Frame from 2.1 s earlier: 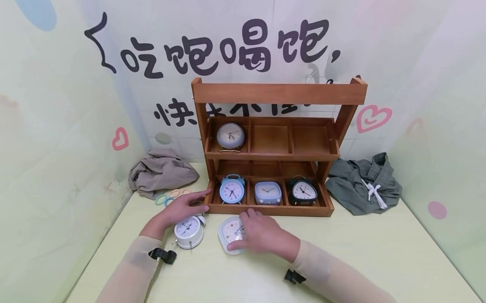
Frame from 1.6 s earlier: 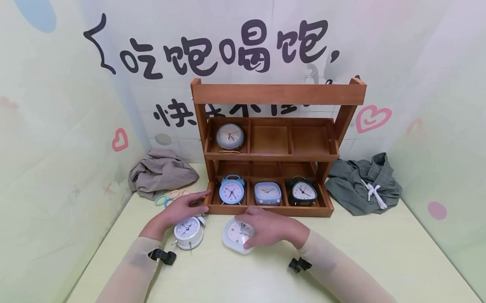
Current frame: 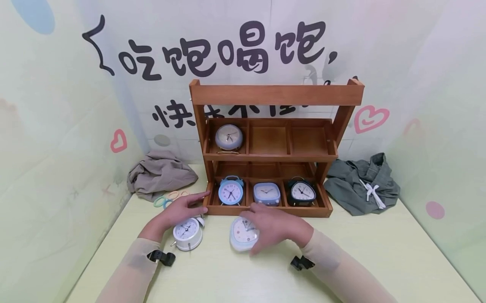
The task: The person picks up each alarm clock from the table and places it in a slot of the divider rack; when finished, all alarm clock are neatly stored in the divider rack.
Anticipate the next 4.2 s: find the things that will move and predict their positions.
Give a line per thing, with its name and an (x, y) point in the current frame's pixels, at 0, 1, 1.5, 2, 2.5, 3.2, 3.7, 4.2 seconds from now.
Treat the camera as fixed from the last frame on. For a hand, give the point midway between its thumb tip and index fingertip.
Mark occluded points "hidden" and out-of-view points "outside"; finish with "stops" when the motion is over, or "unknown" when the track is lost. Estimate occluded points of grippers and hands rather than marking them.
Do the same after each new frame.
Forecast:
white rounded-square alarm clock: (245, 233) (269, 151) (271, 136) (270, 138) stops
right hand: (245, 235) (268, 153) (269, 137) (268, 139) (267, 141) (267, 143) (269, 147) (267, 167)

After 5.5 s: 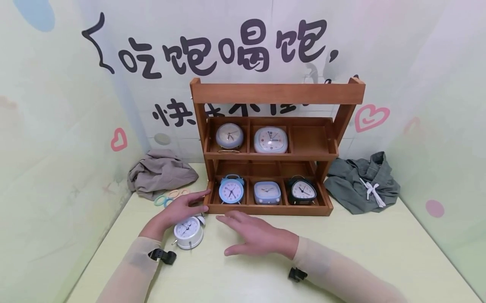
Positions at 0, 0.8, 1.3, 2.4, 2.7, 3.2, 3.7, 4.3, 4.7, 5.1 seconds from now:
white twin-bell alarm clock: (189, 231) (189, 231) (189, 231) (215, 238) (216, 239) (215, 239) (220, 240) (253, 226) (283, 195) (306, 167)
right hand: (220, 236) (198, 248) (201, 246) (225, 249) (219, 239) (211, 239) (216, 244) (249, 227) (279, 200) (302, 170)

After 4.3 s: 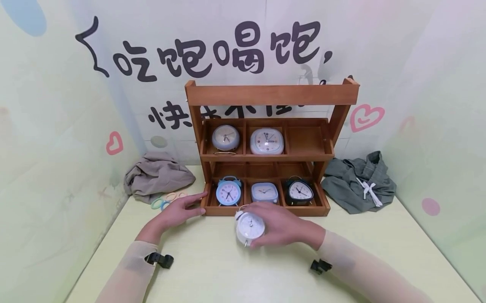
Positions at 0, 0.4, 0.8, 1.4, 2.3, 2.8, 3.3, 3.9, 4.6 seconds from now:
white twin-bell alarm clock: (250, 227) (279, 196) (302, 167) (310, 140) (305, 137) stops
right hand: (246, 229) (276, 201) (298, 170) (307, 142) (302, 137) stops

